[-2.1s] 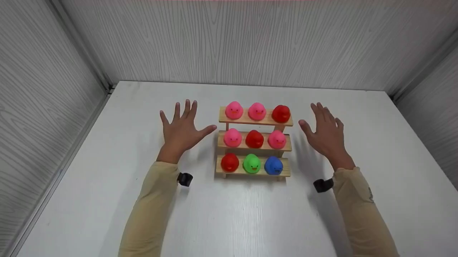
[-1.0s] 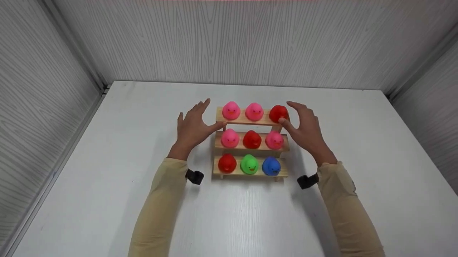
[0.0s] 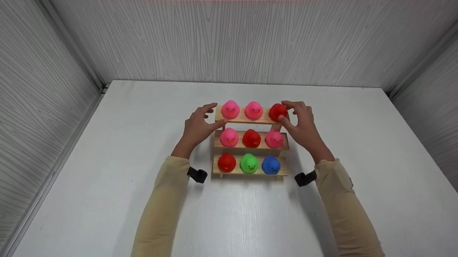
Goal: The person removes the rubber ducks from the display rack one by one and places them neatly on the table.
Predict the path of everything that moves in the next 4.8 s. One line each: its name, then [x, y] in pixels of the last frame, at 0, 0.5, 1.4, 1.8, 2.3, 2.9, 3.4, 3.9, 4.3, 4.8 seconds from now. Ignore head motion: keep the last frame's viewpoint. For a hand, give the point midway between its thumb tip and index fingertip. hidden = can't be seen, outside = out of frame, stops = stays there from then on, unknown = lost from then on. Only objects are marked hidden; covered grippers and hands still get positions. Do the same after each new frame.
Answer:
red rubber duck: [278, 112] [278, 112] [295, 112] [302, 116] [303, 121] [302, 127] [299, 132] [298, 137] [297, 140] [297, 141]
right hand: [277, 107] [277, 107] [295, 108] [302, 111] [303, 116] [301, 122] [297, 127] [297, 132] [297, 135] [297, 137]

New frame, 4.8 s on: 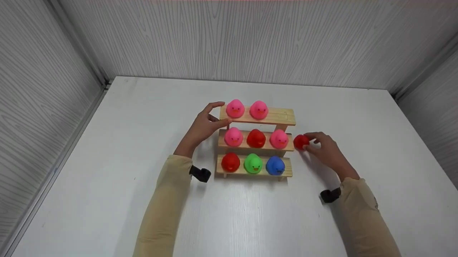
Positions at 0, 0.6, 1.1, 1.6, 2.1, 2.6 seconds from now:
right hand: [301, 138] [301, 137] [304, 133] [304, 124] [296, 114] [284, 108]

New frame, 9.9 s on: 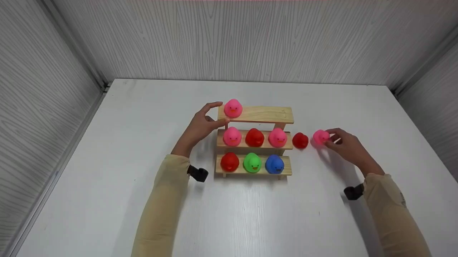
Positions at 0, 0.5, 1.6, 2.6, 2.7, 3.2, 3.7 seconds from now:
right hand: [321, 134] [319, 138] [320, 136] [309, 116] [307, 115] [292, 109] [281, 106]

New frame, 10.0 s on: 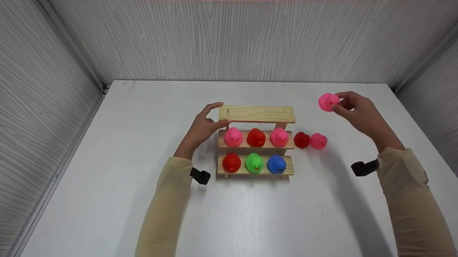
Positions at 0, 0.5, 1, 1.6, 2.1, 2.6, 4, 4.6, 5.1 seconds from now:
pink rubber duck: [328, 102] [338, 105] [344, 113] [342, 124] [340, 133] [337, 138] [335, 142] stops
right hand: [329, 100] [339, 103] [344, 112] [343, 122] [339, 130] [336, 135] [335, 136] [340, 129] [336, 128]

